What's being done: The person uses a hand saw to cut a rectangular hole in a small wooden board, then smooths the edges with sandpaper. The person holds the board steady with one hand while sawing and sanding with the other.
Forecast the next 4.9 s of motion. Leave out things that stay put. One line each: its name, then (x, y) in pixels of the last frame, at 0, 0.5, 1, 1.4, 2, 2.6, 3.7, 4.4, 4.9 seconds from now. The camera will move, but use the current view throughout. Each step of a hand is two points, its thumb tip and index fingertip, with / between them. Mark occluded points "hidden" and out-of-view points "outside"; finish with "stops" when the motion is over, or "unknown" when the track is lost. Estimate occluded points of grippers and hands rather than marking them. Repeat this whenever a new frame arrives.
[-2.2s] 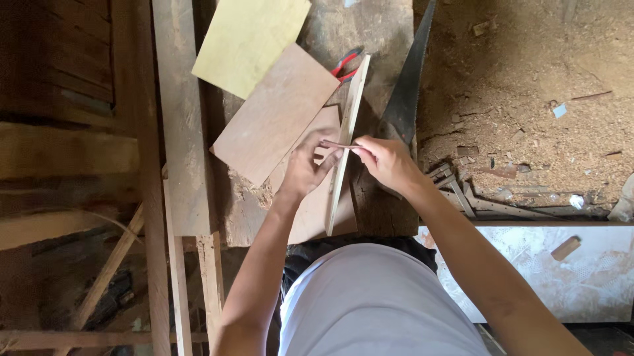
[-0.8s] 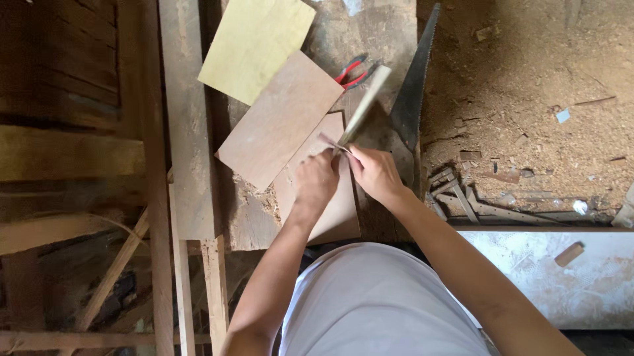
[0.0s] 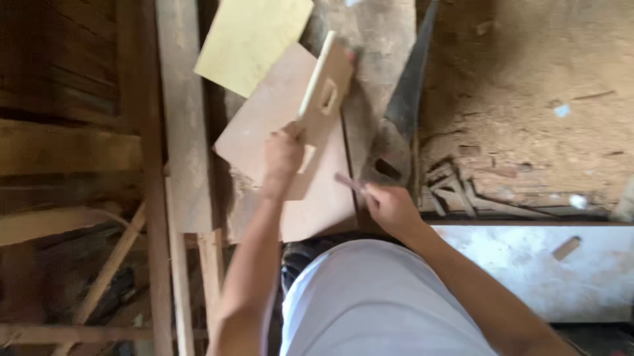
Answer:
plywood board with two square holes: (317, 121) (334, 125) (333, 127) (332, 127) (317, 120) (338, 143) (349, 143) stops
folded reddish sandpaper: (351, 184) (333, 119) (320, 119) (316, 118) (340, 175) (358, 128) (358, 126) (371, 119) (361, 129)
left hand: (307, 130)/(307, 130) (327, 137)/(320, 142) (327, 139)/(320, 140) (326, 139)/(320, 138) (304, 138)/(299, 136) (321, 156)/(318, 153) (320, 140)/(327, 136) (327, 141)/(326, 150) (321, 148)/(327, 141)
right hand: (366, 191)/(368, 190) (343, 131)/(345, 135) (337, 131)/(341, 137) (336, 135)/(341, 135) (358, 182)/(364, 182) (367, 141)/(375, 147) (368, 142)/(374, 143) (379, 139)/(380, 131) (374, 144)/(375, 137)

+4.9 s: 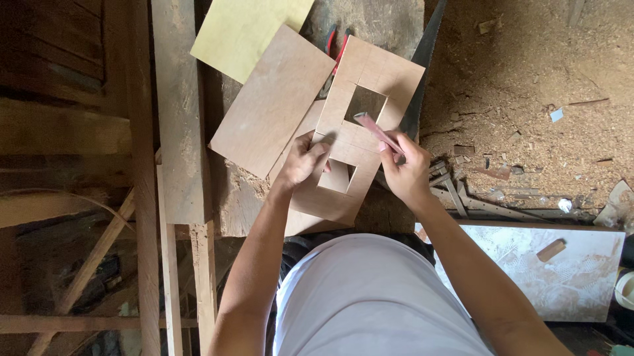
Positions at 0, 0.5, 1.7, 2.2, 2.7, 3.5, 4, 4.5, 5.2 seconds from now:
plywood board with two square holes: (355, 136) (317, 121) (376, 184) (308, 151) (311, 149) (383, 166) (407, 162) (409, 144) (414, 135)
folded reddish sandpaper: (377, 133) (385, 106) (374, 99) stops
hand saw with wooden handle: (423, 54) (423, 54) (423, 54) (423, 54) (457, 115) (522, 139) (540, 141) (556, 110) (582, 61)
left hand: (326, 145)/(331, 138) (283, 137)/(309, 138) (318, 143)/(314, 152) (236, 132)/(229, 148) (237, 132)/(233, 139) (320, 137)/(317, 151) (357, 132)/(344, 132) (390, 140)/(377, 111) (408, 132)/(395, 112)
right hand: (382, 144)/(383, 137) (395, 124)/(414, 105) (422, 166)/(426, 168) (396, 177)/(393, 161) (386, 184)/(400, 164) (458, 167)/(454, 169) (473, 168)/(473, 176) (473, 151)/(476, 167) (479, 142)/(477, 151)

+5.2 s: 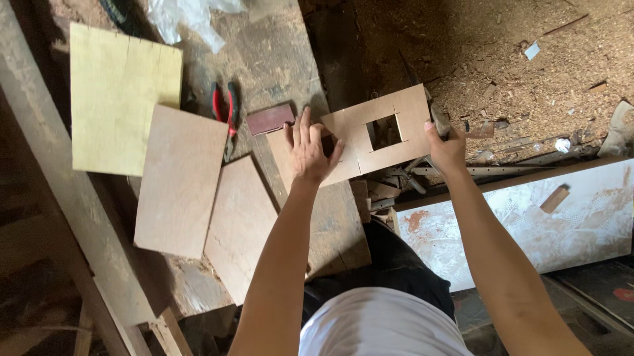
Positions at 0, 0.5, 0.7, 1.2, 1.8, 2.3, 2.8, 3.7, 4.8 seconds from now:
plywood board with two square holes: (353, 139) (348, 131) stops
hand saw with wooden handle: (429, 102) (427, 90) (430, 84) (394, 67) (346, 98) (343, 102) (343, 98) (339, 104) (342, 89)
left hand: (341, 142)/(320, 125) (348, 148)/(321, 104) (346, 143)/(324, 104) (343, 143)/(330, 110) stops
right hand: (428, 124)/(431, 132) (429, 118)/(432, 123) (441, 116)/(439, 123) (405, 148)/(398, 146) (375, 177)/(374, 189) (371, 179)/(369, 190) (363, 161)/(356, 168) (357, 165)/(354, 162) (354, 146)/(351, 154)

